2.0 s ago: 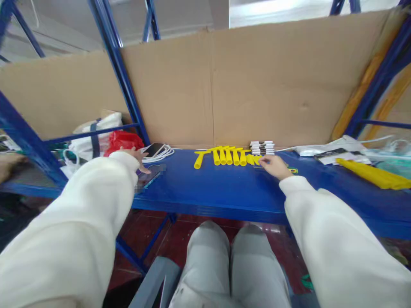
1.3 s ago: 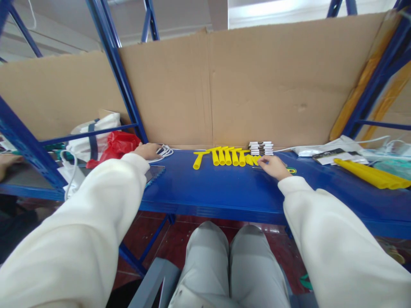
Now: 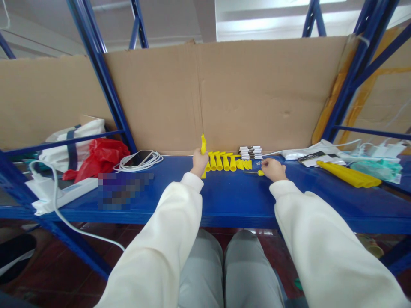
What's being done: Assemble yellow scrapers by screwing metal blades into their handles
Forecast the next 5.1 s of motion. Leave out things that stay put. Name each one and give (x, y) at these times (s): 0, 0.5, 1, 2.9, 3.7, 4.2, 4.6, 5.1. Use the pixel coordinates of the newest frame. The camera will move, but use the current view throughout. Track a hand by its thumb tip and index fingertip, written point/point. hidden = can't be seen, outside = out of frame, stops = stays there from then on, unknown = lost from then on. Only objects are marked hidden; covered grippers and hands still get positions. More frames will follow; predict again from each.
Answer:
yellow scraper handle: (204, 154) (213, 161) (216, 170) stops
metal scraper blade: hidden (268, 164) (268, 164) (269, 165) (231, 158) (233, 161) (237, 164) (236, 166)
left hand: (205, 152)/(204, 149) (218, 159)/(218, 156) (226, 169)/(226, 165) (227, 170)/(228, 167) (224, 169)/(225, 164) (223, 170)/(225, 164) stops

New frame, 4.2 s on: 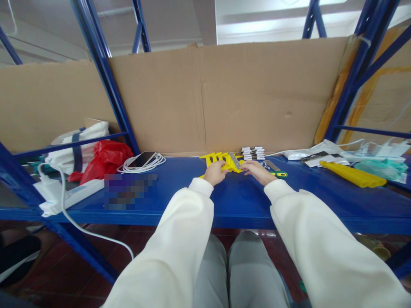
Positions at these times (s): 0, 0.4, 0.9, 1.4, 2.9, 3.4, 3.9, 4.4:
metal scraper blade: (236, 162) (239, 165) (239, 167) (238, 167) (238, 170) (238, 170) (238, 171) hidden
yellow scraper clamp plate: hidden hidden hidden hidden (256, 164) (254, 160) (247, 160) (237, 166)
left hand: (226, 171)/(227, 165) (228, 173)/(231, 168) (226, 173)/(229, 167) (228, 173)/(234, 163) (230, 174)/(236, 169) (229, 174)/(236, 168) (229, 174)/(235, 165) (230, 176)/(233, 162)
right hand: (237, 168)/(241, 167) (235, 166)/(239, 167) (234, 171)/(239, 170) (233, 171)/(238, 170) (256, 166)/(258, 165) (259, 154)/(256, 153) (245, 159)/(248, 156) (232, 166)/(243, 167)

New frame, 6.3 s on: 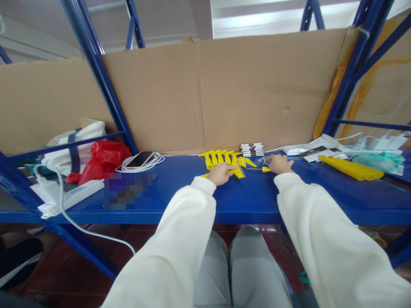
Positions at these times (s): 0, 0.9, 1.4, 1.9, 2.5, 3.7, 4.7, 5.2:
yellow scraper handle: (222, 173) (223, 173) (223, 173) (224, 173) (224, 173) (220, 172) (215, 164) (217, 164)
yellow scraper clamp plate: (238, 171) (242, 172) (242, 173) (242, 173) (243, 173) (236, 168) (227, 155) (229, 152)
left hand: (231, 173)/(236, 168) (234, 174)/(240, 169) (235, 175)/(241, 171) (235, 175)/(241, 171) (235, 174)/(242, 170) (228, 172)/(234, 162) (221, 161)/(229, 148) (227, 159)/(232, 147)
right hand: (270, 163)/(264, 161) (263, 165)/(262, 164) (242, 163)/(242, 163) (239, 164)/(240, 166) (241, 162)/(239, 158) (234, 168)/(234, 158) (267, 162)/(263, 162) (267, 162)/(265, 161)

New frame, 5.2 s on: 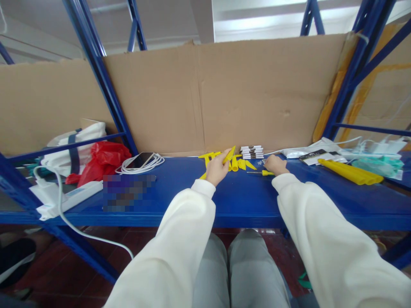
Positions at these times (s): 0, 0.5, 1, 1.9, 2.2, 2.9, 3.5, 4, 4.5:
yellow scraper handle: (217, 166) (223, 169) (222, 182) stops
yellow scraper clamp plate: (229, 155) (218, 146) (227, 163) (228, 163) (227, 163) (229, 163) (227, 162) (222, 160) (220, 160)
small screw: hidden hidden hidden (249, 158) (238, 163) (238, 164) hidden hidden hidden
left hand: (227, 161)/(232, 149) (229, 148)/(222, 153) (235, 168)/(230, 165) (235, 167)/(231, 166) (234, 168)/(233, 167) (237, 170)/(234, 170) (237, 169)/(232, 168) (231, 167)/(228, 166) (231, 166)/(226, 165)
right hand: (266, 164)/(265, 163) (262, 165)/(262, 162) (258, 165)/(258, 161) (247, 162)/(246, 159) (234, 166)/(239, 160) (235, 169)/(238, 162) (236, 162)/(235, 159) (264, 174)/(266, 170) (265, 173)/(269, 169)

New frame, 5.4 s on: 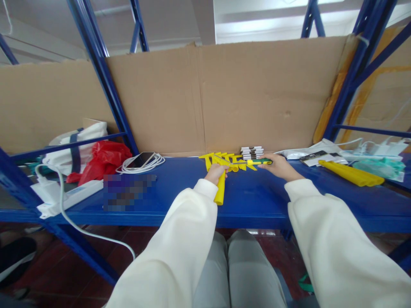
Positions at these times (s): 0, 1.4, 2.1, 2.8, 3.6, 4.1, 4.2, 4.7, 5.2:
green and yellow screwdriver: (254, 162) (247, 157) (247, 159) (248, 160) (248, 160) (246, 158) (245, 157) (248, 163) (246, 159)
right hand: (258, 165)/(255, 160) (250, 153)/(252, 149) (248, 146)/(258, 148) (247, 148)/(257, 149) (247, 148)/(256, 149) (253, 146)/(256, 146) (252, 144)/(257, 145) (253, 142)/(257, 153) (254, 140)/(260, 152)

